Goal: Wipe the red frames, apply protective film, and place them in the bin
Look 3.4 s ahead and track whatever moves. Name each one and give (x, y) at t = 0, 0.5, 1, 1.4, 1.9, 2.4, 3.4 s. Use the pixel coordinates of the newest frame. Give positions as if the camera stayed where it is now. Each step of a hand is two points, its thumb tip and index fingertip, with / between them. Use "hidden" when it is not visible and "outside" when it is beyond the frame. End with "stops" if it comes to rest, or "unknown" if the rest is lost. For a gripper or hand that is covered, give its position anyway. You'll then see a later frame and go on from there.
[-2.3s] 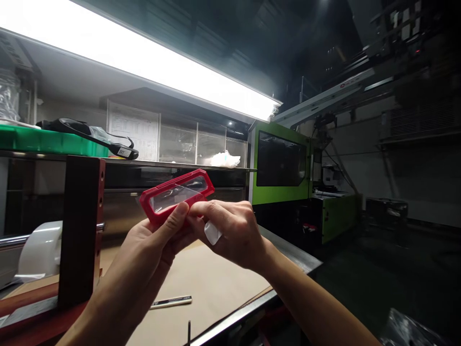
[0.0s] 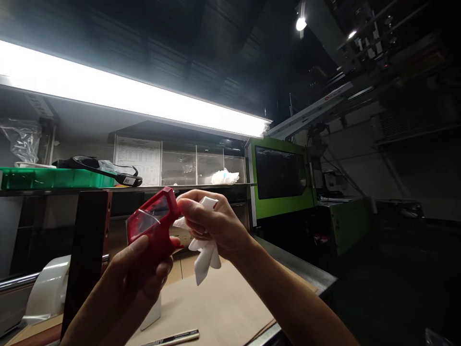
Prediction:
red plastic frame with clear window: (153, 223) (158, 199) (123, 167) (106, 161) (115, 166) (115, 168) (116, 177)
white wiping cloth: (204, 245) (196, 246) (169, 236) (164, 234) (173, 229) (170, 232) (185, 231)
left hand: (163, 239)/(162, 234) (166, 212)/(173, 206) (138, 188)/(147, 179) (122, 183)/(131, 177) (126, 179)/(138, 159) (118, 183)/(138, 172) unknown
right hand: (177, 201)/(178, 211) (177, 204)/(187, 212) (154, 176)/(175, 201) (135, 178)/(164, 198) (138, 185)/(166, 200) (135, 192)/(164, 203) (146, 189)/(158, 194)

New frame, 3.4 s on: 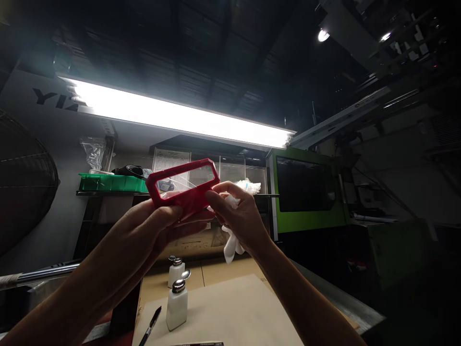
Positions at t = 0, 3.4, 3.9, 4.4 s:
red plastic frame with clear window: (183, 186) outside outside outside
white wiping cloth: (233, 235) outside outside outside
right hand: (204, 197)/(209, 201) outside outside outside

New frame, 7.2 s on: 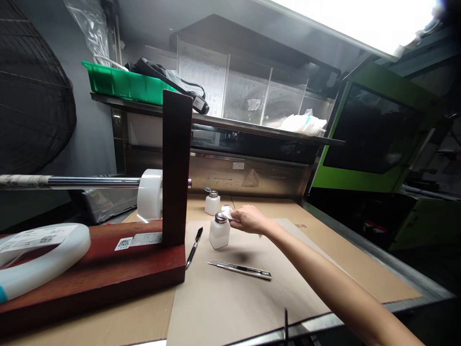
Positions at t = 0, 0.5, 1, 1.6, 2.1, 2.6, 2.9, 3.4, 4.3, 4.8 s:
white wiping cloth: (227, 212) (227, 214) (268, 178) hidden hidden hidden hidden hidden hidden hidden
right hand: (233, 221)/(236, 224) (232, 222)/(235, 224) (264, 184)/(253, 178) unknown

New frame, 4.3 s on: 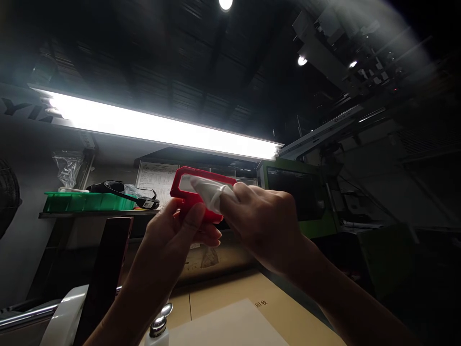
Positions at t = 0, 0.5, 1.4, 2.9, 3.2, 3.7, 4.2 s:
white wiping cloth: (211, 193) (259, 185) (242, 254) (255, 208) (246, 240) (239, 210) (263, 206)
left hand: (209, 203)/(208, 212) (202, 202)/(202, 208) (205, 205)/(203, 211) (201, 206)/(198, 211) (203, 207)/(205, 211) (202, 209)/(209, 211) (201, 207)/(199, 211)
right hand: (229, 196)/(225, 199) (254, 193)/(245, 198) (240, 207)/(242, 217) (248, 215)/(231, 208) (234, 207)/(247, 225) (226, 211)/(224, 219) (255, 201)/(243, 198)

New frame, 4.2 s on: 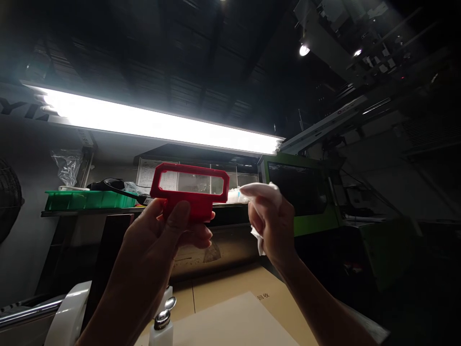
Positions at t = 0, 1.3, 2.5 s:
white wiping cloth: (262, 200) (239, 216) (254, 199)
right hand: (254, 195)/(242, 192) (231, 201)/(220, 200) (245, 202)/(233, 197)

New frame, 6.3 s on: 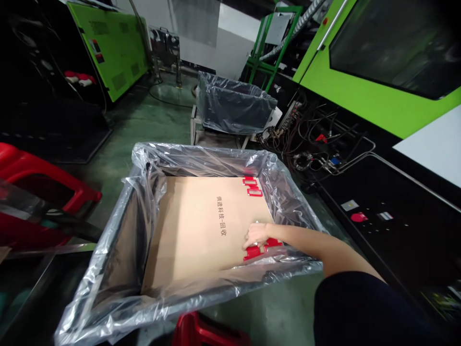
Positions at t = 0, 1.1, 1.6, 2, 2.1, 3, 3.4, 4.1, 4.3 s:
white wiping cloth: (259, 244) (203, 271) hidden hidden hidden hidden hidden hidden hidden
red plastic frame with clear window: (253, 253) (152, 227) hidden hidden hidden hidden hidden hidden hidden
right hand: (241, 241)/(243, 239) (182, 219)/(184, 229) unknown

